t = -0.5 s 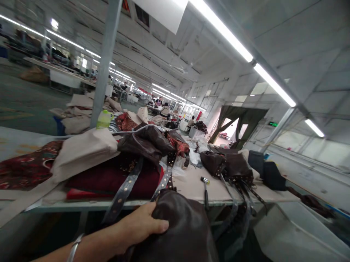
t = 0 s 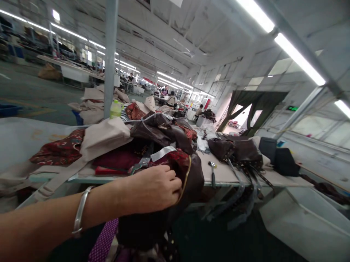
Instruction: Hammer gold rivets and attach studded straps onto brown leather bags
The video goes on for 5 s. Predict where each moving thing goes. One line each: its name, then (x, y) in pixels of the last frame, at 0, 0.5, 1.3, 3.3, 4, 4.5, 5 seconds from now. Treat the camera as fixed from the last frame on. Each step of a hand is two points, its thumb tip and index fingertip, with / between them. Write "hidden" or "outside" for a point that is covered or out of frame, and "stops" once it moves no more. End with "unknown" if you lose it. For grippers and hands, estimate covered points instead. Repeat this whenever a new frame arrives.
brown leather bag with studded strap and patterned lining: (164, 204) (147, 247) (132, 228) (160, 193) hidden hidden (144, 196)
left hand: (171, 193)/(172, 192) outside/(143, 256) outside unknown

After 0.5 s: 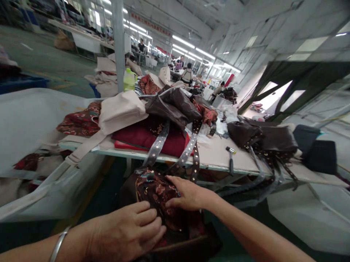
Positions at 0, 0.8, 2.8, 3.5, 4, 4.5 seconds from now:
brown leather bag with studded strap and patterned lining: (167, 222) (152, 204) (176, 172) hidden hidden (161, 173)
left hand: (154, 240)/(164, 231) (140, 238)/(147, 237) unknown
right hand: (168, 208)/(167, 177) (147, 229)/(149, 221) (187, 169)/(182, 170) (162, 119)/(159, 116) (162, 114)/(166, 110) (157, 123)/(158, 128)

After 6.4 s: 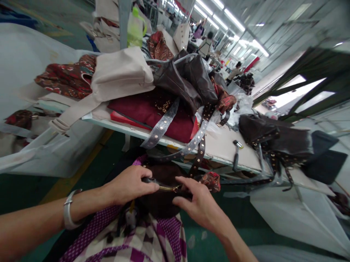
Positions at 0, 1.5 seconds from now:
brown leather bag with studded strap and patterned lining: (165, 195) (186, 157)
left hand: (158, 188)/(145, 191) (185, 149)/(190, 139)
right hand: (175, 200)/(174, 181) (234, 155)/(240, 155)

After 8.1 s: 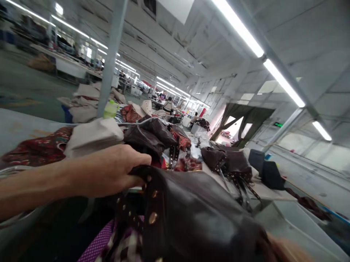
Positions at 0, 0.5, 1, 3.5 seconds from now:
brown leather bag with studded strap and patterned lining: (194, 218) (113, 256) (104, 230) (169, 222)
left hand: (141, 179)/(139, 178) (75, 229)/(84, 220) (76, 233)/(83, 222) (146, 206)/(159, 203)

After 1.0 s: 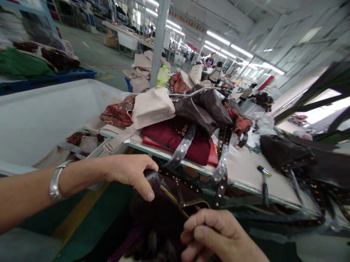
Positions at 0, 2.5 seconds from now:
brown leather bag with studded strap and patterned lining: (172, 207) (241, 231)
left hand: (151, 201)/(152, 187) (213, 201)/(228, 202)
right hand: (187, 224)/(182, 227) (248, 241)/(244, 222)

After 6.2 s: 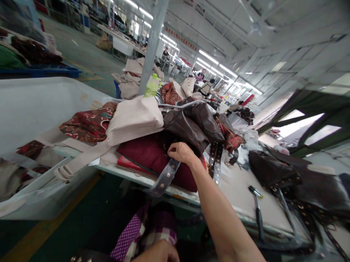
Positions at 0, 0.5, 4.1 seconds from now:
right hand: (170, 153)/(168, 153) outside outside

